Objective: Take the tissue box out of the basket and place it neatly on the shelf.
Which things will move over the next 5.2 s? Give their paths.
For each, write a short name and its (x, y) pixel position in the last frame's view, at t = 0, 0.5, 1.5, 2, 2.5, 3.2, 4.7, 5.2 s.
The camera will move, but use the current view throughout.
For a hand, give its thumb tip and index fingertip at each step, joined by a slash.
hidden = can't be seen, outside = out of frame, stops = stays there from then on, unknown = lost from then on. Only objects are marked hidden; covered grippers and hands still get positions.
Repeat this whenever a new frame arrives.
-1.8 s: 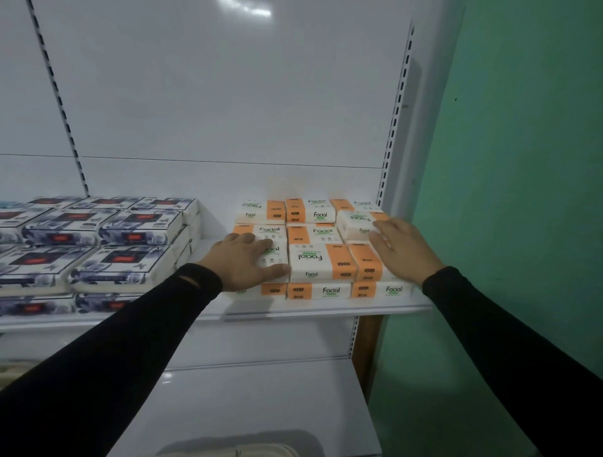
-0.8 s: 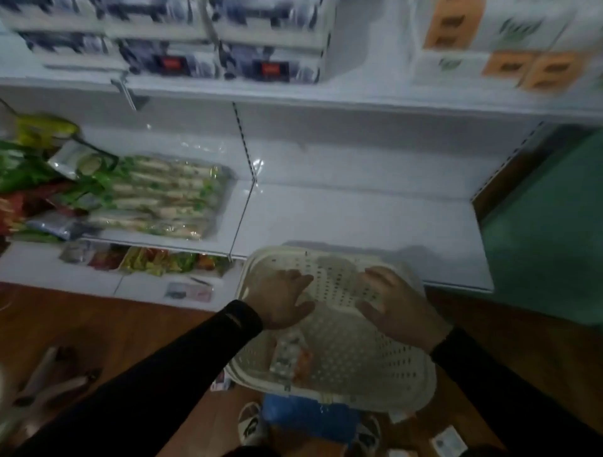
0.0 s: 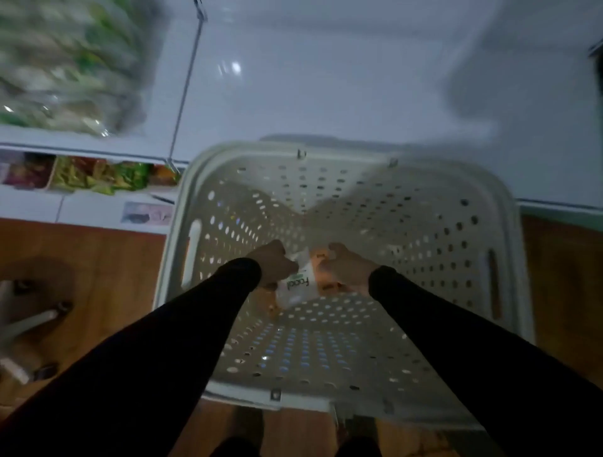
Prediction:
orange and white tissue pack: (269, 303) (269, 303) hidden hidden hidden hidden hidden (327, 235)

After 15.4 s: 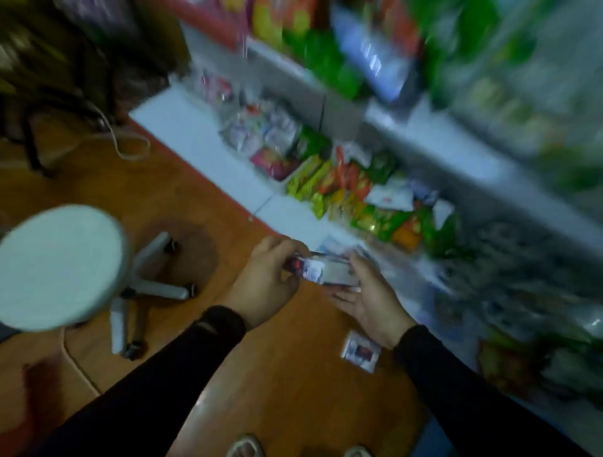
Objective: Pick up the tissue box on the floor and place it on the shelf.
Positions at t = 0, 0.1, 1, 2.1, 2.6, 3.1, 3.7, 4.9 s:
navy and white tissue pack: (322, 269) (347, 217) hidden hidden hidden hidden hidden hidden
left hand: (289, 283)/(304, 261) (302, 231)/(328, 200) unknown
right hand: (345, 253)/(336, 255) (371, 199)/(364, 197) unknown

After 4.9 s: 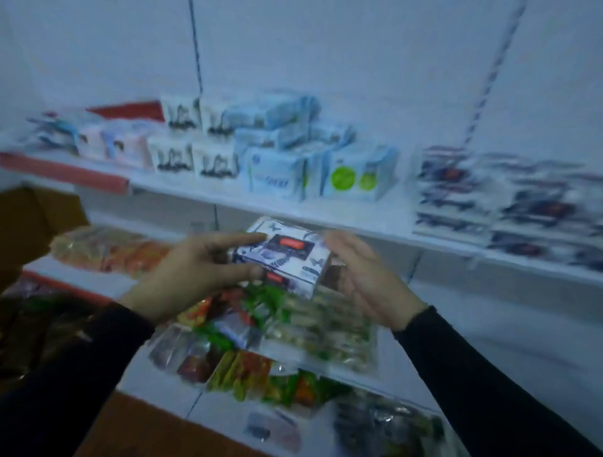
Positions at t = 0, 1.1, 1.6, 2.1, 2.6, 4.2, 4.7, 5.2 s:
navy and white tissue pack: (285, 254) (474, 183) (498, 177) (561, 190) hidden hidden hidden hidden
left hand: (260, 272)/(267, 236) (462, 186)/(446, 163) (489, 176)/(466, 153) (583, 329)/(537, 284) unknown
right hand: (320, 241)/(314, 243) (578, 204)/(572, 187) outside outside unknown

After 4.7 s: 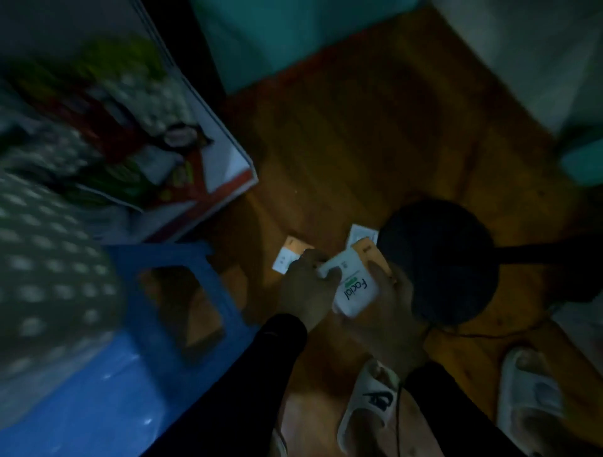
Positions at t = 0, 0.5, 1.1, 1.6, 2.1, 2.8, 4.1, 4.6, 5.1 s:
orange and white tissue pack: (291, 255) (291, 255) (291, 255) (291, 255) (291, 255) (291, 255) (291, 255) (302, 226) (336, 138)

